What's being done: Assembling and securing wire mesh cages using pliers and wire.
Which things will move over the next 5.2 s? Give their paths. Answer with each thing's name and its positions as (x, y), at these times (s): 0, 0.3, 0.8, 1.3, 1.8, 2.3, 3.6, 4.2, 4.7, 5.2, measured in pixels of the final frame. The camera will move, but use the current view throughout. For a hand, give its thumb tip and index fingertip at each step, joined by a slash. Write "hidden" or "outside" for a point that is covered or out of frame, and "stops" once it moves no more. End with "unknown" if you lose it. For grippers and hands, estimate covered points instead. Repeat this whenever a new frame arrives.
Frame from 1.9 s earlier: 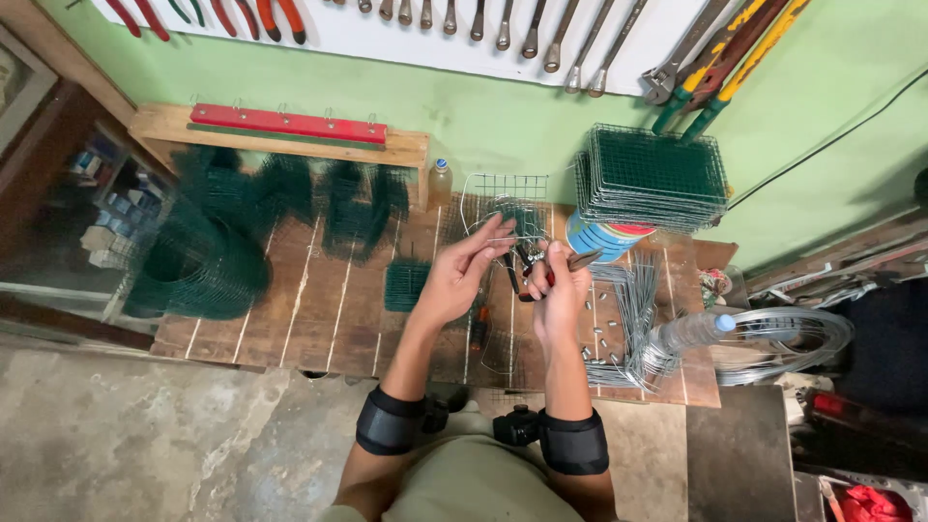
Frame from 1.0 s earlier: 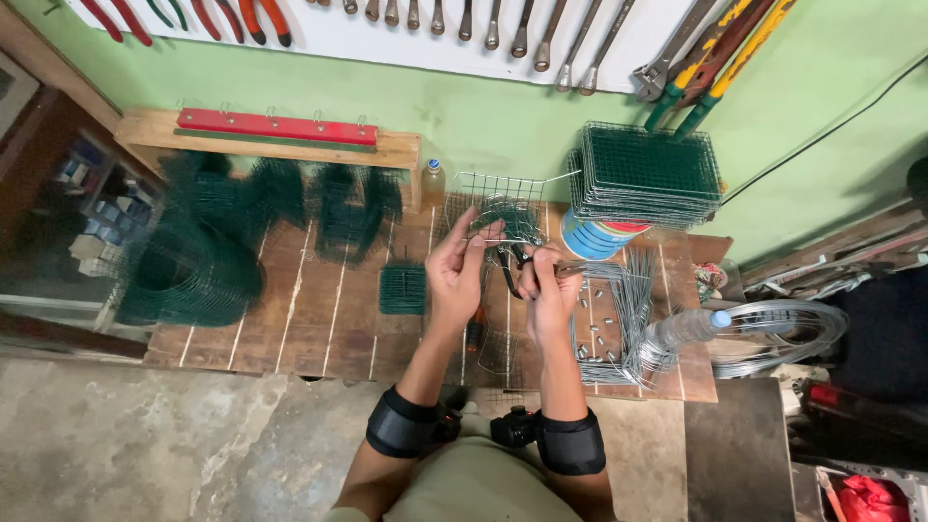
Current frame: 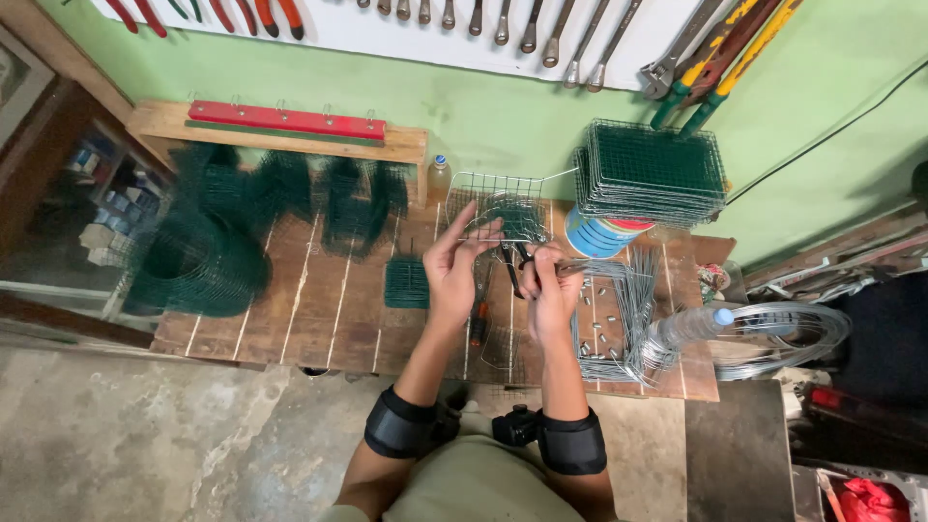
left hand: (471, 241)/(473, 203) (468, 240)/(470, 204) (469, 241)/(469, 204) (470, 239)/(470, 205) (470, 237)/(473, 200) (470, 236)/(470, 202) (494, 244)/(475, 204) (491, 242)/(474, 206) stops

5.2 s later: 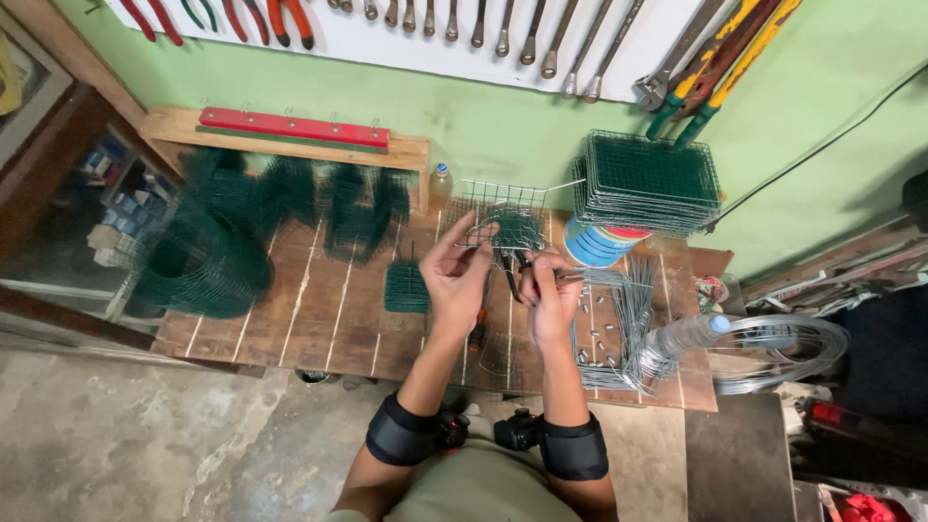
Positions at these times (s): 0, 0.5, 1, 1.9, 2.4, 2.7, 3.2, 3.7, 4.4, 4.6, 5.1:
left hand: (486, 246)/(473, 214) (485, 247)/(472, 215) (498, 254)/(493, 216) (500, 250)/(488, 215) (492, 239)/(480, 216) (496, 244)/(490, 217) (509, 257)/(497, 213) (504, 257)/(488, 213) (509, 251)/(498, 225) stops
right hand: (543, 263)/(537, 261) (541, 262)/(534, 262) (551, 259)/(543, 262) (537, 259)/(525, 259) (524, 258)/(512, 259) (531, 257)/(518, 257) (538, 256)/(524, 257) (534, 258)/(524, 259) (536, 262)/(526, 263) stops

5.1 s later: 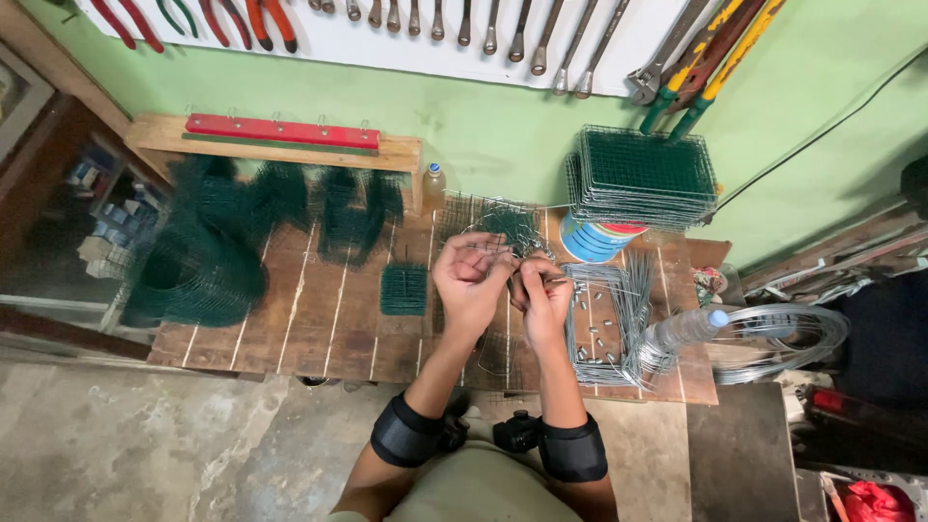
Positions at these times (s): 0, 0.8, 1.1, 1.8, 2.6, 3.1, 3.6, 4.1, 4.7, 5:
wire mesh panel threaded with bent silver wire: (487, 225) (482, 217) (464, 214) (407, 206) (392, 221) (396, 227) (394, 221) (413, 207) (442, 192) (456, 197)
red and black long-nose pliers: (541, 286) (542, 281) (529, 279) (473, 281) (462, 296) (465, 296) (457, 275) (461, 255) (483, 235) (496, 238)
left hand: (505, 257)/(489, 236) (504, 260)/(479, 215) (485, 253)/(458, 209) (421, 248)/(394, 204) (403, 259)/(328, 208) (399, 257)/(362, 223) (392, 249)/(392, 216) (409, 233)/(407, 201) (448, 222)/(436, 188) (463, 221)/(452, 187)
right hand: (529, 267)/(519, 269) (532, 260)/(522, 261) (516, 258)/(512, 244) (460, 262)/(453, 255) (450, 275)/(442, 269) (457, 274)/(449, 271) (447, 264)/(448, 254) (455, 243)/(442, 244) (472, 227)/(478, 229) (496, 231)/(482, 229)

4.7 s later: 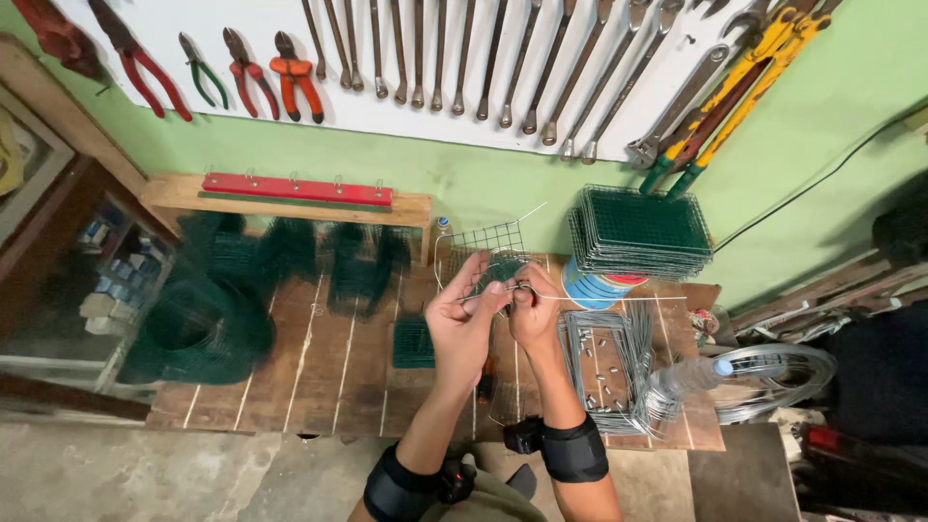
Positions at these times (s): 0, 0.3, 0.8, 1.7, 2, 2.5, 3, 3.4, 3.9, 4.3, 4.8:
wire mesh panel threaded with bent silver wire: (486, 258) (497, 262) (482, 264) (468, 281) (477, 286) (463, 281) (466, 282) (496, 297) (538, 302) (556, 287) (564, 291)
red and black long-nose pliers: (523, 297) (534, 299) (526, 301) (507, 316) (515, 311) (519, 323) (523, 339) (558, 353) (610, 353) (643, 342) (652, 349)
left hand: (495, 288)/(480, 255) (509, 287)/(494, 254) (496, 290)/(480, 258) (476, 299)/(466, 271) (475, 303)/(472, 278) (471, 308)/(461, 275) (476, 307)/(466, 276) (480, 302)/(467, 277) (529, 306)/(519, 285) (560, 301)/(554, 270) (569, 304)/(558, 267)
right hand: (517, 292)/(514, 290) (538, 295)/(517, 289) (525, 292)/(511, 293) (502, 308)/(492, 306) (500, 306)/(512, 307) (511, 322)/(507, 303) (519, 315)/(508, 316) (556, 326)/(547, 333) (602, 331)/(595, 340) (615, 345)/(614, 324) (639, 354)/(624, 325)

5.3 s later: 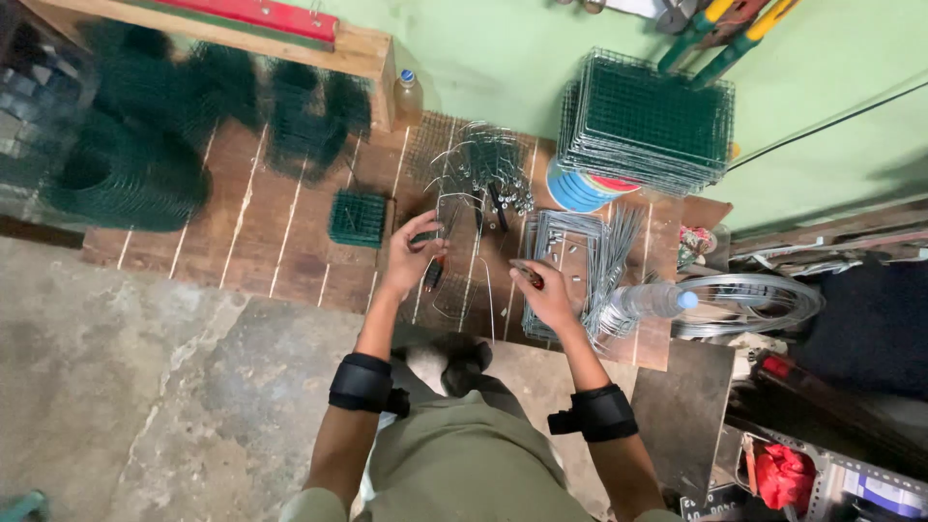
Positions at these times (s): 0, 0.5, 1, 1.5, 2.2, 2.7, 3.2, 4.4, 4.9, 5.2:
wire mesh panel threaded with bent silver wire: (458, 232) (438, 237) (423, 232) (412, 213) (403, 188) (314, 170) (305, 199) (283, 222) (289, 230) (290, 231)
red and black long-nose pliers: (529, 276) (480, 280) (476, 271) (466, 274) stops
orange and black screwdriver: (438, 262) (438, 262) (438, 262) (438, 262) (438, 262) (434, 257) (454, 247) (413, 240) (406, 247) (405, 248)
left hand: (438, 243)/(434, 212) (414, 251)/(413, 227) (406, 246)/(401, 232) (423, 237)/(378, 171) (383, 196)/(388, 160) (314, 195)/(314, 142) (296, 180)/(309, 172) (298, 195)/(310, 175) (299, 200)/(312, 178) (302, 202)/(314, 182)
right hand: (512, 272)/(512, 262) (475, 260)/(476, 262) (474, 252)/(477, 247) (462, 224)/(455, 212) (457, 204)/(463, 181) (416, 267)/(423, 250) (457, 249)/(472, 222) (415, 257)/(403, 222) (408, 264)/(397, 228) (407, 265)/(399, 229)

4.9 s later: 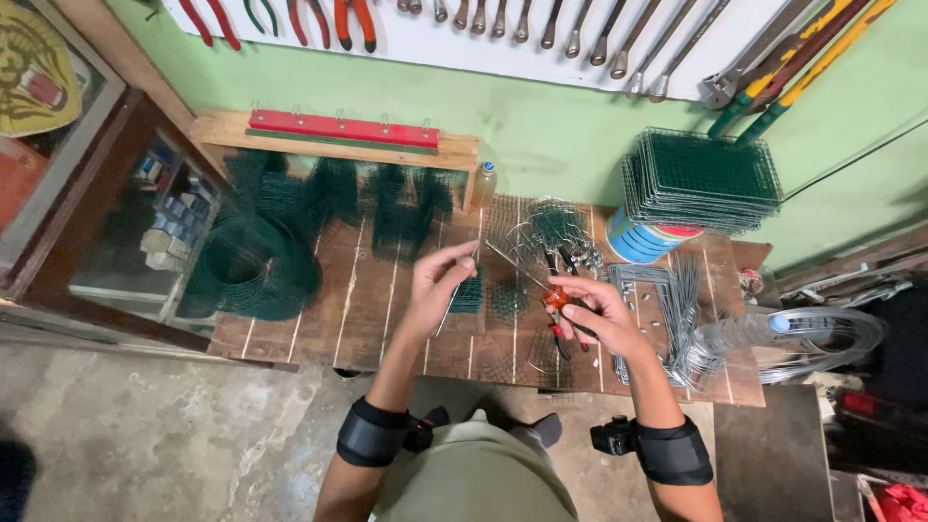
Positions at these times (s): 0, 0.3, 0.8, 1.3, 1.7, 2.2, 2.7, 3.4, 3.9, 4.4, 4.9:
wire mesh panel threaded with bent silver wire: (458, 290) (457, 292) (457, 292) (456, 295) (457, 299) (458, 304) (459, 313) (466, 307) (463, 303) (468, 301) (487, 289)
orange and black screwdriver: (555, 297) (553, 299) (552, 300) (558, 304) (565, 309) (566, 320) (567, 323) (567, 301) (566, 323) (564, 301) (571, 277)
left hand: (469, 264)/(476, 246) (470, 266)/(476, 249) (470, 268)/(478, 251) (473, 271)/(482, 256) (477, 272)/(487, 259) (479, 276)/(490, 266) (486, 280)/(494, 279) (490, 272)/(492, 271) (490, 271)/(491, 269) (491, 262)/(497, 258) (506, 252)/(508, 238)
right hand: (567, 310)/(551, 281) (564, 312)/(550, 282) (563, 312)/(548, 282) (567, 317)/(549, 289) (576, 321)/(548, 278) (580, 314)/(541, 293) (582, 323)/(543, 302) (574, 312)/(550, 284) (571, 324)/(538, 295) (566, 315)/(544, 281) (563, 293)/(551, 264)

